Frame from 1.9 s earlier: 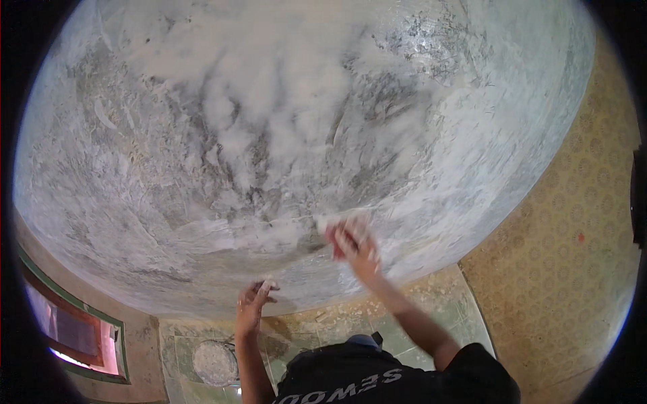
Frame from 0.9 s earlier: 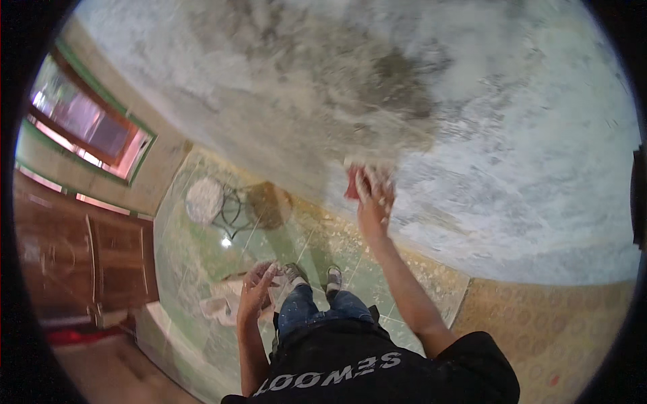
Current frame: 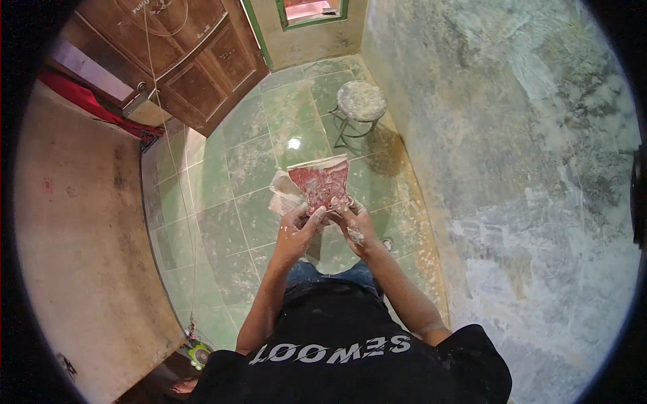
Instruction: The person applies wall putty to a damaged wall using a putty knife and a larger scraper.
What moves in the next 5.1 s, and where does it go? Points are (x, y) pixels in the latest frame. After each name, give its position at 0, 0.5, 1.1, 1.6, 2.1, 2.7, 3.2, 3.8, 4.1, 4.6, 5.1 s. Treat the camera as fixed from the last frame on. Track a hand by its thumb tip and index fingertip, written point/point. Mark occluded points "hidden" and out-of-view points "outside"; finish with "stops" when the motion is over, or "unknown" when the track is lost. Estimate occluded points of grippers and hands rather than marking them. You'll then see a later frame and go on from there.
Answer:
red plastic wide scraper: (320, 182) (216, 154) (245, 158) (255, 158) (292, 158) (289, 161) (288, 160) (291, 161) (290, 161) (291, 162) (284, 159)
narrow metal putty knife: hidden hidden hidden (301, 200) (295, 192) (278, 191) (280, 185) (284, 191) (274, 188) (297, 198) (276, 191)
left hand: (322, 210)/(325, 210) (210, 169)/(215, 176) (235, 164)/(234, 170) (245, 158)/(248, 163) (285, 162)/(287, 164) (286, 164)/(288, 165) (283, 164)/(284, 164) (284, 164)/(285, 167) (284, 163)/(285, 166) (287, 165)/(286, 165) (280, 162)/(280, 165)
right hand: (335, 202)/(330, 200) (297, 174)/(306, 171) (294, 200)/(299, 200) (301, 205)/(313, 203) (290, 194)/(303, 190) (272, 193)/(281, 192) (280, 189)/(287, 189) (281, 197)/(289, 196) (271, 195)/(278, 193) (294, 203)/(302, 203) (270, 195)/(276, 200)

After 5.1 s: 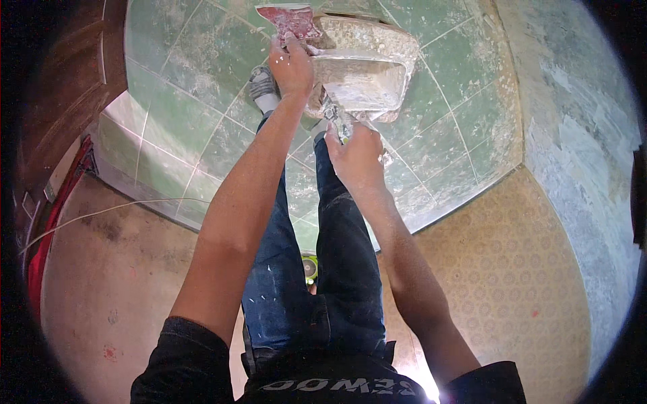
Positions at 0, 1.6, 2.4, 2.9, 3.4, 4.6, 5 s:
red plastic wide scraper: (290, 22) (290, 23) (300, 21) (314, 25) (309, 23) (303, 21) (302, 22)
narrow metal putty knife: (334, 111) (349, 91) (359, 74) (355, 79) (351, 85) (318, 70) (326, 71)
left hand: (290, 35)/(287, 38) (291, 36)/(282, 38) (293, 36)/(293, 33) (299, 37)/(303, 29) (297, 34)/(302, 32) (297, 41)/(299, 29) (289, 36)/(292, 28)
right hand: (332, 132)/(345, 127) (349, 105)/(359, 104) (364, 89)/(377, 85) (340, 87)/(328, 64) (366, 102)/(362, 94) (327, 96)/(324, 87) (328, 94)/(328, 80)

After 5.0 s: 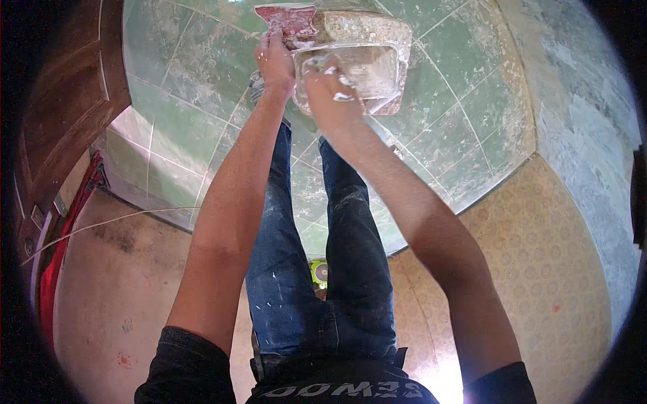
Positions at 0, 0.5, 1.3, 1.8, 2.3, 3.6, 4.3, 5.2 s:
narrow metal putty knife: (314, 66) (354, 64) (373, 67) (373, 68) (378, 66) (316, 87) (352, 73) (327, 80)
right hand: (319, 89)/(317, 74) (362, 83)/(361, 70) (375, 93)/(371, 83) (373, 92)/(374, 86) (371, 86)/(384, 77) (322, 108)/(327, 91) (365, 87)/(369, 78) (329, 88)/(348, 81)

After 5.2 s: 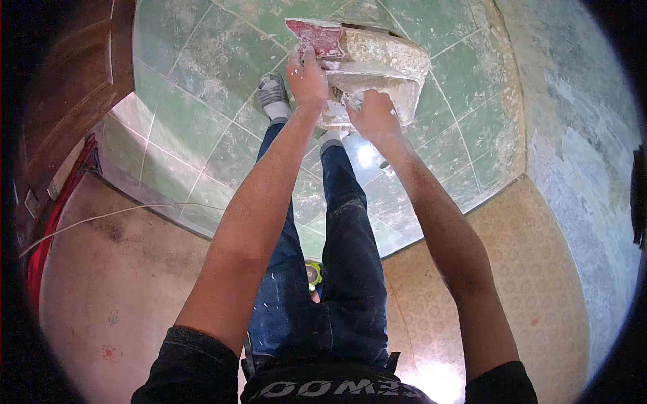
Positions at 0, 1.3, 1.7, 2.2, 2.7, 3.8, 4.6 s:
narrow metal putty knife: (346, 99) (345, 88) (358, 91) (354, 98) (377, 104) (340, 119) (345, 117)
left hand: (311, 51)/(301, 49) (308, 47)/(298, 43) (311, 49)/(299, 44) (306, 54)/(301, 44) (309, 48)/(296, 45) (312, 74)/(304, 59) (312, 71)/(311, 60)
right hand: (348, 108)/(365, 101) (353, 110)/(347, 97) (363, 104)/(366, 93) (360, 106)/(369, 90) (397, 118)/(402, 110) (344, 140)/(357, 121) (346, 133)/(354, 126)

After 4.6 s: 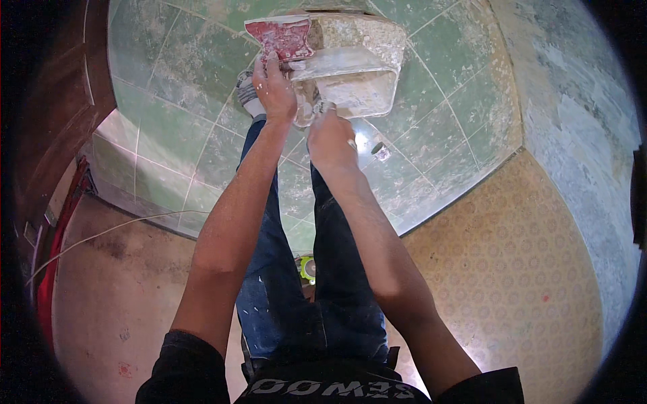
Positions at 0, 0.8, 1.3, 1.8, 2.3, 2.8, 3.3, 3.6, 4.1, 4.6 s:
narrow metal putty knife: (320, 104) (326, 88) (314, 83) (326, 76) (320, 80) (321, 84) (347, 106) (357, 96) (322, 93) (324, 97)
left hand: (281, 61)/(279, 50) (276, 49)/(275, 43) (274, 43)/(274, 44) (277, 43)/(272, 44) (273, 45)/(274, 41) (280, 49)/(273, 37) (271, 41)/(274, 38) (274, 42)/(278, 38) (279, 57)/(277, 49) (279, 57)/(275, 52)
right hand: (322, 121)/(332, 112) (330, 99)/(341, 98) (307, 94)/(328, 88) (326, 89)/(342, 79) (313, 88)/(328, 81) (334, 96)/(331, 89) (367, 137)/(357, 125) (371, 107)/(374, 97) (321, 107)/(336, 92) (320, 104)/(336, 98)

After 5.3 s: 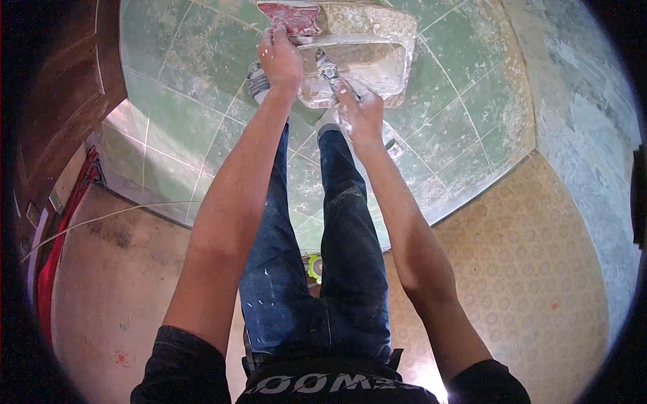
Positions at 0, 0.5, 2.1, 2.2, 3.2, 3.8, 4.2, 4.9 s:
red plastic wide scraper: (292, 19) (274, 7) hidden hidden hidden hidden hidden hidden
narrow metal putty knife: (329, 72) (406, 107) outside outside hidden hidden hidden hidden
left hand: (285, 39)/(281, 28) (262, 23)/(260, 14) unknown
right hand: (337, 87)/(339, 86) (420, 132)/(404, 123) outside outside unknown

